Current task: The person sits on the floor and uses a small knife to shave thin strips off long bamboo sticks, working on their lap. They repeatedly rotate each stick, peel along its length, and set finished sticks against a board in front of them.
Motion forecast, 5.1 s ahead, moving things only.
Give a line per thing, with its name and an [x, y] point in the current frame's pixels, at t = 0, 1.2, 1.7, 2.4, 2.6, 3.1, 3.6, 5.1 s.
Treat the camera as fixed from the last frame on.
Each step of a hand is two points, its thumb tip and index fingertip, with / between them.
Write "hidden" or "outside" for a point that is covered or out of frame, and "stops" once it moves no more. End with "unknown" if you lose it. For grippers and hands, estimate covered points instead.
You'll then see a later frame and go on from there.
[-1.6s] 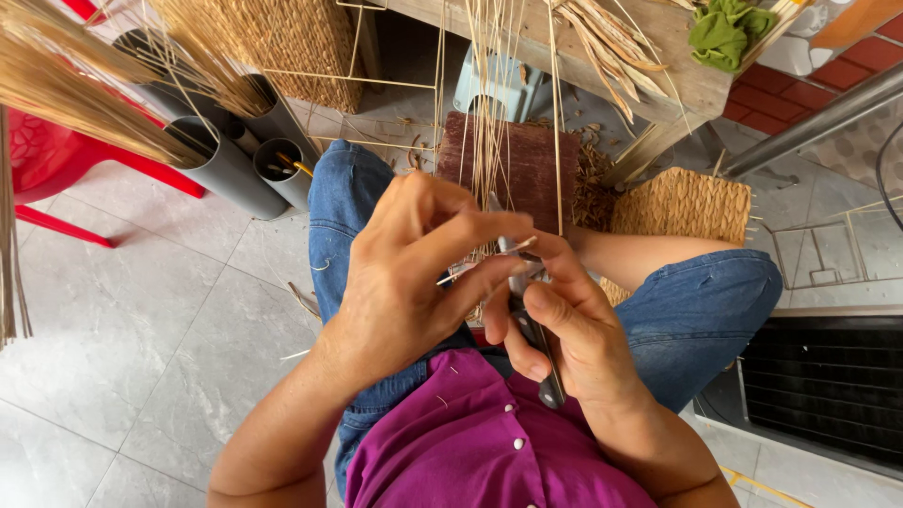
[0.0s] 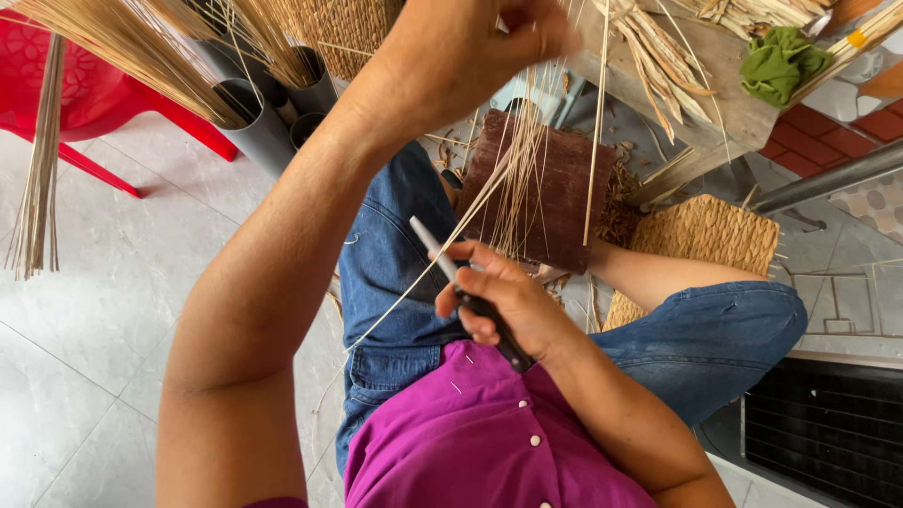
small black-handled knife: [470, 294] [502, 323] [586, 285] [560, 274] [547, 286] [544, 282] [587, 259] [514, 319]
thin pale bamboo strip: [451, 243] [523, 130] [517, 126] hidden hidden hidden hidden hidden
long flat bamboo stick: hidden hidden hidden hidden hidden [574, 61] [468, 123] [334, 308]
right hand: [465, 269]/[444, 257] [497, 301]/[482, 292] [577, 266]/[567, 260] [548, 259]/[543, 249] [536, 271]/[526, 261] [531, 267]/[519, 255] [575, 244]/[579, 215] [523, 304]/[481, 272]

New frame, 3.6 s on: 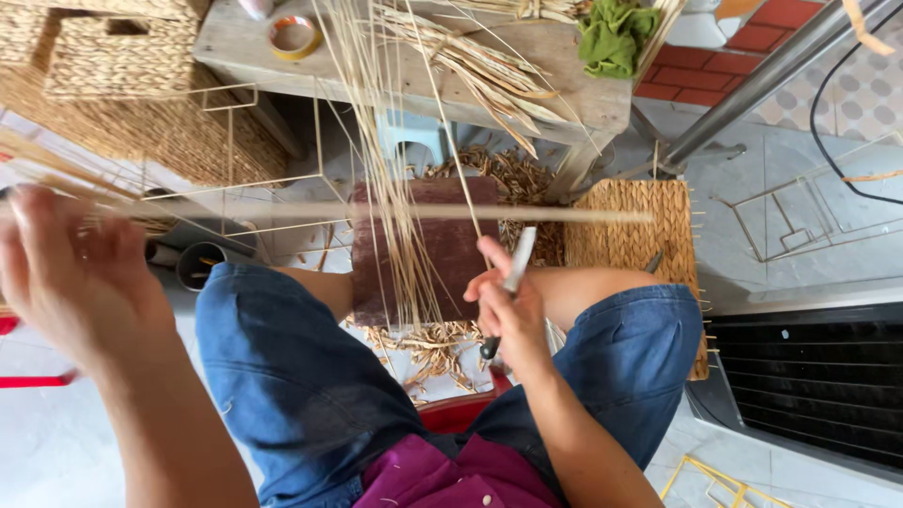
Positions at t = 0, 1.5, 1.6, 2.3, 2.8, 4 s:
small black-handled knife: [508, 292] [420, 422] [419, 462] [411, 499] [410, 507] [401, 480]
long flat bamboo stick: [332, 212] [215, 502] [261, 460] [242, 450] [251, 454] [234, 466]
left hand: [42, 208]/[56, 209] [306, 429]/[318, 406] [325, 439]/[342, 422] [335, 472]/[344, 453] [333, 487]/[348, 464] [354, 465]/[368, 453]
right hand: [488, 284]/[486, 248] [418, 410]/[378, 378] [426, 450]/[378, 383] [408, 486]/[365, 437] [412, 494]/[367, 453] [397, 460]/[389, 447]

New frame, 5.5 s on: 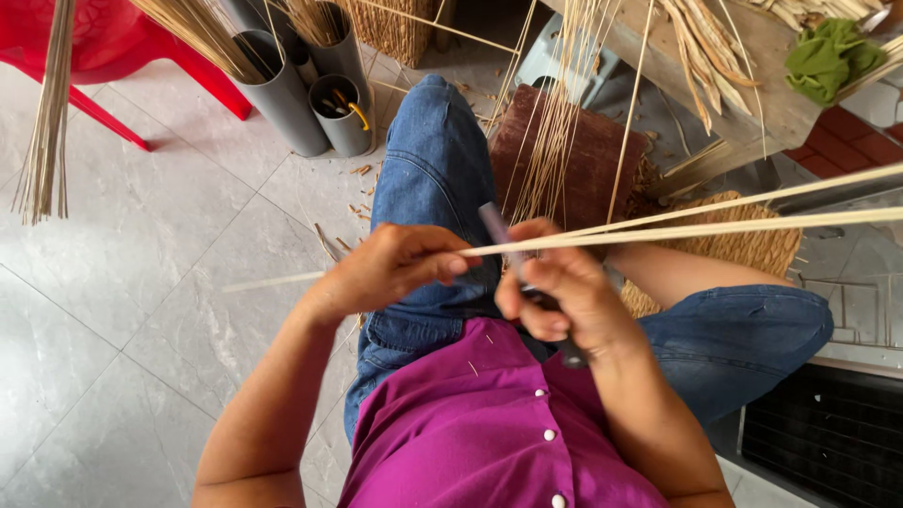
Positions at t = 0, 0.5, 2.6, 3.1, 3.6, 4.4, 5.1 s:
small black-handled knife: [531, 286] [564, 274] [526, 329] [559, 252] [552, 261] [615, 217] [552, 297]
long flat bamboo stick: [550, 243] [570, 230] hidden [561, 157] [559, 177] [548, 169] [459, 93]
right hand: [541, 261]/[519, 238] [558, 255]/[537, 229] [502, 290]/[483, 280] [553, 230]/[534, 224] [539, 240]/[531, 244] [606, 190]/[602, 184] [530, 280]/[523, 282]

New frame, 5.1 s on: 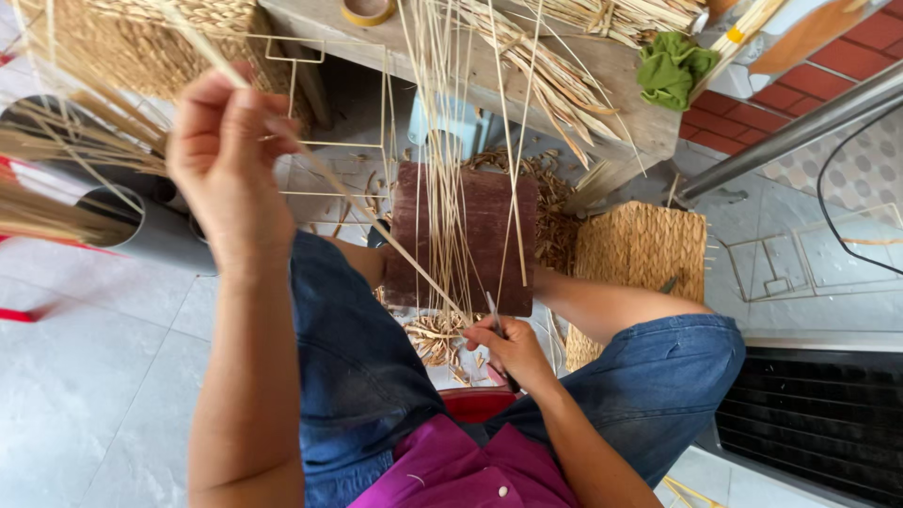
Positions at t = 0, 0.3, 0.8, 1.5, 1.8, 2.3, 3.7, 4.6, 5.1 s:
small black-handled knife: [502, 343] [530, 323] [571, 310] [477, 404] [489, 408] [468, 450] [450, 448] [446, 446] [449, 431]
long flat bamboo stick: [339, 190] [243, 269] [261, 337] [293, 398] [299, 396] [309, 396] [313, 429] [314, 425] [325, 417]
left hand: [247, 92]/[243, 76] outside unknown
right hand: [476, 333]/[471, 336] [505, 324]/[501, 325] [530, 312]/[529, 309] [484, 377]/[433, 371] [502, 399]/[455, 344] [477, 436]/[429, 381] [462, 432]/[418, 374] [454, 429]/[417, 372] [460, 410]/[428, 365]

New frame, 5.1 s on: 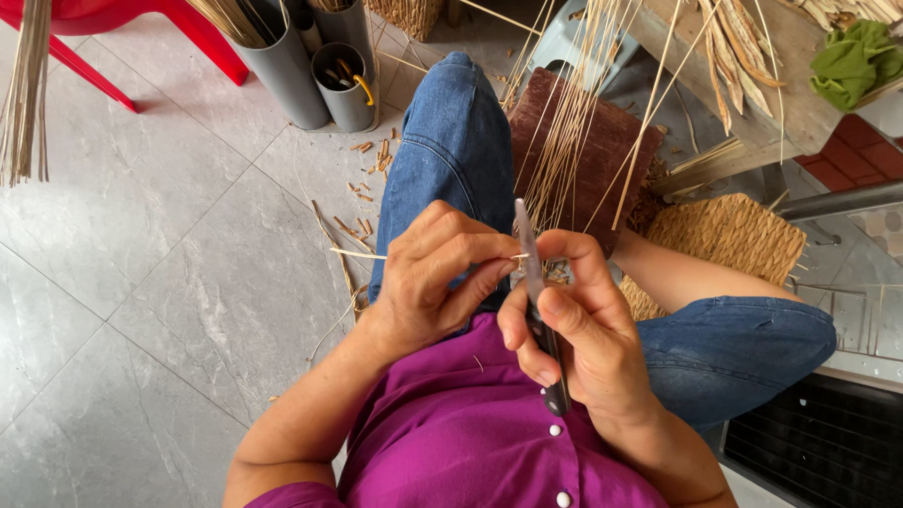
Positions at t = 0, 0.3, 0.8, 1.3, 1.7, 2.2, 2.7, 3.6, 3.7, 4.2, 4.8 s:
small black-handled knife: [540, 308] [524, 293] [524, 299] [488, 284] [523, 268] [499, 277] [564, 252] [571, 289] [582, 269] [581, 256] [513, 266]
long flat bamboo stick: [430, 255] [439, 259] [433, 242] [548, 158] [576, 148] [542, 169] [624, 133] [567, 111] [566, 117] hidden hidden
narrow pale bamboo strip: hidden hidden hidden hidden hidden hidden hidden hidden hidden [617, 161] [559, 110]
left hand: [510, 265]/[509, 245] [501, 255]/[508, 236] [542, 237]/[554, 213] [584, 181]/[583, 107] [525, 181]/[525, 180] unknown
right hand: [562, 290]/[539, 244] [540, 273]/[521, 230] [524, 260]/[498, 231] [470, 237]/[456, 239] [518, 208]/[497, 193] [492, 240]/[480, 230] [567, 220]/[557, 211] [563, 262]/[548, 257] [573, 244]/[563, 235] [565, 235]/[560, 236] [491, 257]/[497, 260]

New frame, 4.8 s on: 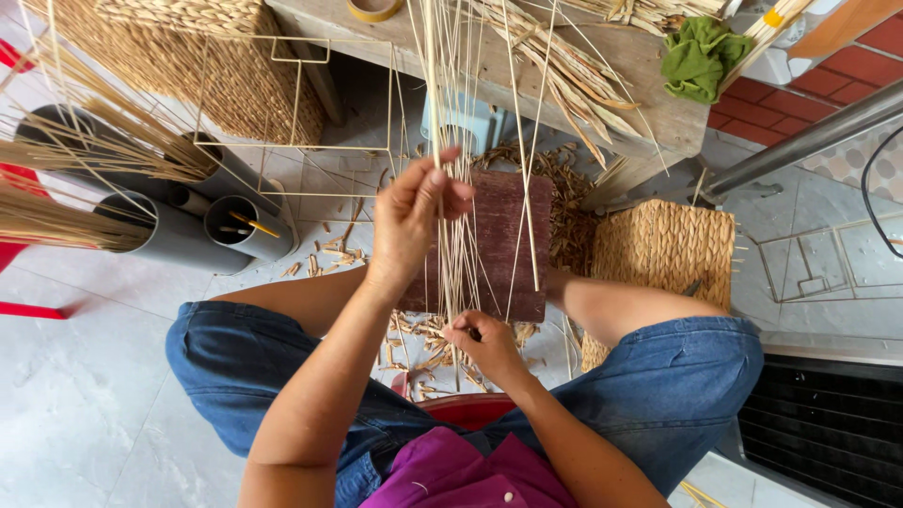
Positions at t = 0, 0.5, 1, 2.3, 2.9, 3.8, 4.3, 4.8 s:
small black-handled knife: [473, 333] [452, 358] [542, 343] [518, 379] [521, 386] [505, 377] [493, 367] [471, 374]
narrow pale bamboo strip: [442, 198] [371, 199] [450, 301] [458, 340] [464, 348] [458, 337] [437, 335] [454, 307]
left hand: [441, 175]/[456, 151] [334, 91]/[356, 55] [471, 296]/[478, 265] [474, 339]/[486, 304] [481, 340]/[492, 310] [476, 328]/[473, 321] [463, 329]/[433, 292] [457, 267]/[440, 273]
right hand: [448, 332]/[455, 332] [450, 373]/[449, 361] [551, 333]/[523, 289] [531, 366]/[515, 304] [535, 377]/[518, 309] [519, 360]/[504, 306] [498, 345]/[482, 301] [444, 327]/[434, 298]

